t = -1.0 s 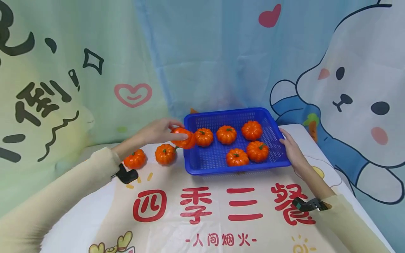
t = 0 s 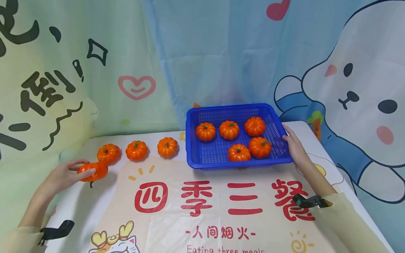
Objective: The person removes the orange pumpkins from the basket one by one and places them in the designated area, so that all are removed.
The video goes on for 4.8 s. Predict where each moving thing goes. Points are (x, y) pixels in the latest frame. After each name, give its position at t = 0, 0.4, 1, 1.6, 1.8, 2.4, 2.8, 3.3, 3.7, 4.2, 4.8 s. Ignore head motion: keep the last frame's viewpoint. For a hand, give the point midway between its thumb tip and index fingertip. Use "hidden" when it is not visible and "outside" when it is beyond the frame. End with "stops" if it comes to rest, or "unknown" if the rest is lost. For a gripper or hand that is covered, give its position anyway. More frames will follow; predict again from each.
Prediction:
small orange pumpkin: (93, 171) (93, 169) (92, 168) (90, 167) (90, 168) (90, 168) (91, 168) (90, 164) (88, 165) (90, 169) (101, 176)
left hand: (100, 166) (100, 164) (99, 164) (101, 161) (100, 163) (102, 161) (99, 162) (97, 156) (93, 161) (95, 168) (110, 176)

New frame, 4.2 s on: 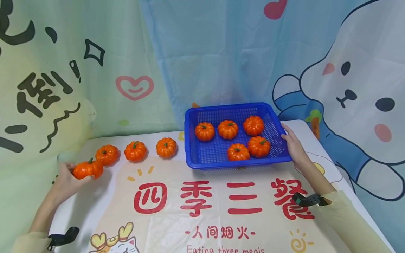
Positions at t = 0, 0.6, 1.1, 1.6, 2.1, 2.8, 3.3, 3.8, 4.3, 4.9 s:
small orange pumpkin: (88, 170) (99, 177) stops
small orange pumpkin: (254, 126) (254, 126) (254, 126) (254, 126) (254, 126) (254, 126) (254, 126) (255, 126) (254, 125) (245, 115)
left hand: (93, 169) (108, 177) (106, 169) (153, 175) (184, 184) (236, 138) (259, 115) (262, 122) (263, 122) (254, 112)

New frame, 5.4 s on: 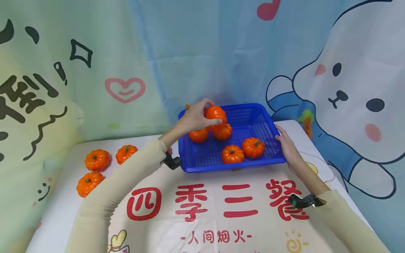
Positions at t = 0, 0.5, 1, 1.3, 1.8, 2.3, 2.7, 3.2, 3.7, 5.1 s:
small orange pumpkin: (216, 117) (163, 140) (128, 167) (120, 170) stops
left hand: (222, 115) (172, 135) (135, 161) (126, 161) (123, 163) (124, 162) (124, 162) (125, 162) (123, 164) (128, 165)

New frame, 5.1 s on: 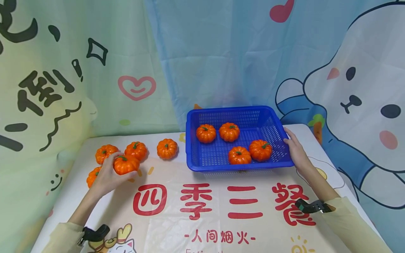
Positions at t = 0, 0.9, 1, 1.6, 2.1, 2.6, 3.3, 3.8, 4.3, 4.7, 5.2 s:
small orange pumpkin: (126, 165) (127, 168) (127, 168) (130, 170) (132, 173) stops
left hand: (137, 162) (137, 164) (137, 165) (139, 167) (143, 170) (133, 161) (138, 163) (144, 164) (157, 160) (177, 150) (216, 130)

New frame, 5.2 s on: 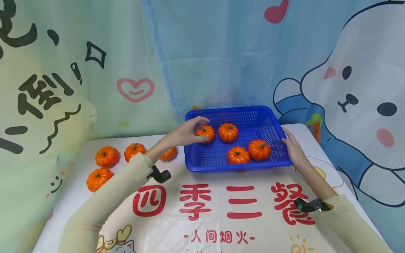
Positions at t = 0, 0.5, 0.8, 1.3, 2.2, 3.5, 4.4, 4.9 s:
small orange pumpkin: (228, 132) (228, 132) (229, 132) (230, 133) (230, 133) (245, 124) (200, 135) (181, 145)
left hand: (214, 130) (234, 126) (234, 130) (234, 130) (236, 130) (248, 122) (204, 132) (186, 141)

